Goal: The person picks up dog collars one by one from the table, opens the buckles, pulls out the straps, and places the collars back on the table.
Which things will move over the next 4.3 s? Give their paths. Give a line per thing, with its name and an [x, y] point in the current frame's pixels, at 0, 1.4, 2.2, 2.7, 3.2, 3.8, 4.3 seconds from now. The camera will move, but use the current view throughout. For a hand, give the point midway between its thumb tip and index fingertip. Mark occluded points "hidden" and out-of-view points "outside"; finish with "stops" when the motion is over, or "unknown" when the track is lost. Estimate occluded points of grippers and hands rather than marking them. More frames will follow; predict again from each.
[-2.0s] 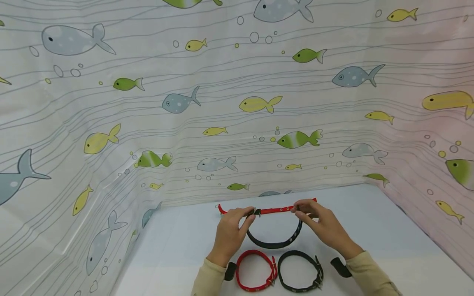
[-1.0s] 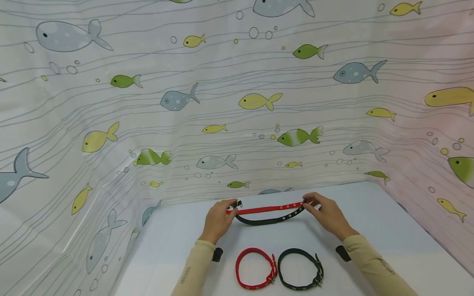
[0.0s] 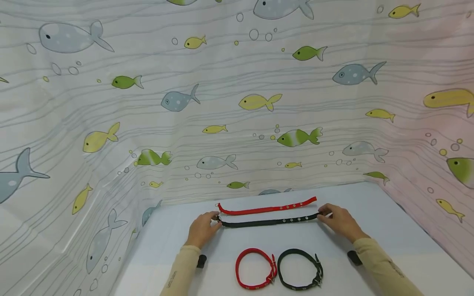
red dog collar: [237, 269] [237, 278] [256, 257] [268, 261] stops
left hand: [215, 220] [257, 257] [246, 230] [257, 235] [266, 236] stops
right hand: [315, 217] [299, 220] [280, 228] [271, 233] [272, 238] stops

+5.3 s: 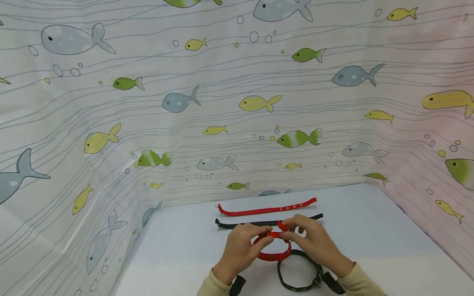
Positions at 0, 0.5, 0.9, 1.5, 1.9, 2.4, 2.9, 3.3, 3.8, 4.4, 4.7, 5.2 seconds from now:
red dog collar: [273, 257] [270, 254] [273, 253] [274, 252] [273, 258] [278, 249] [285, 263] [281, 260] [286, 263] [284, 268] stops
left hand: [269, 236] [267, 235] [275, 237] [276, 236] [275, 238] [272, 232] [281, 241] [271, 230] [270, 233] stops

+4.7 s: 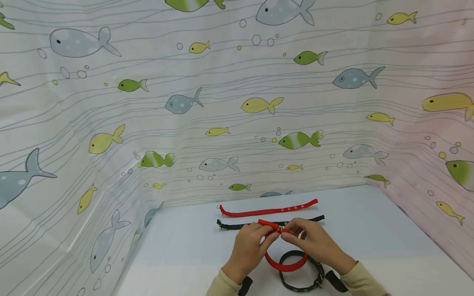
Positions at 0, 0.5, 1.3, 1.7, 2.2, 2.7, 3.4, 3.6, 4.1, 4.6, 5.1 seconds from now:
red dog collar: [286, 268] [291, 269] [297, 280] [295, 278] [291, 268] [277, 238] [272, 236] [275, 237] [279, 236] [275, 236] [275, 236]
left hand: [274, 235] [272, 234] [273, 234] [270, 230] [258, 221] [242, 216] [228, 223] [219, 230] [219, 230] [287, 245] [288, 257]
right hand: [279, 237] [279, 236] [279, 234] [279, 234] [284, 229] [294, 216] [307, 224] [318, 231] [321, 232] [313, 232] [305, 239]

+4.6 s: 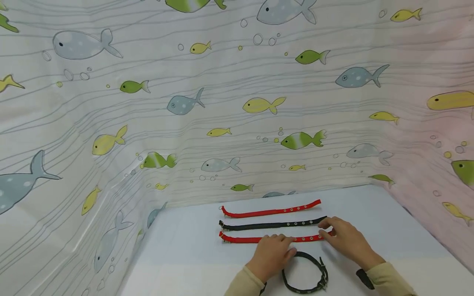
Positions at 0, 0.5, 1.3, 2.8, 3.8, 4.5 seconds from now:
black dog collar: [284, 275] [285, 285] [288, 263] [287, 276] [284, 264] [287, 261]
left hand: [290, 246] [291, 258] [272, 236] [287, 244] [281, 245] [290, 244]
right hand: [316, 233] [308, 240] [295, 236] [289, 246] [293, 243] [288, 240]

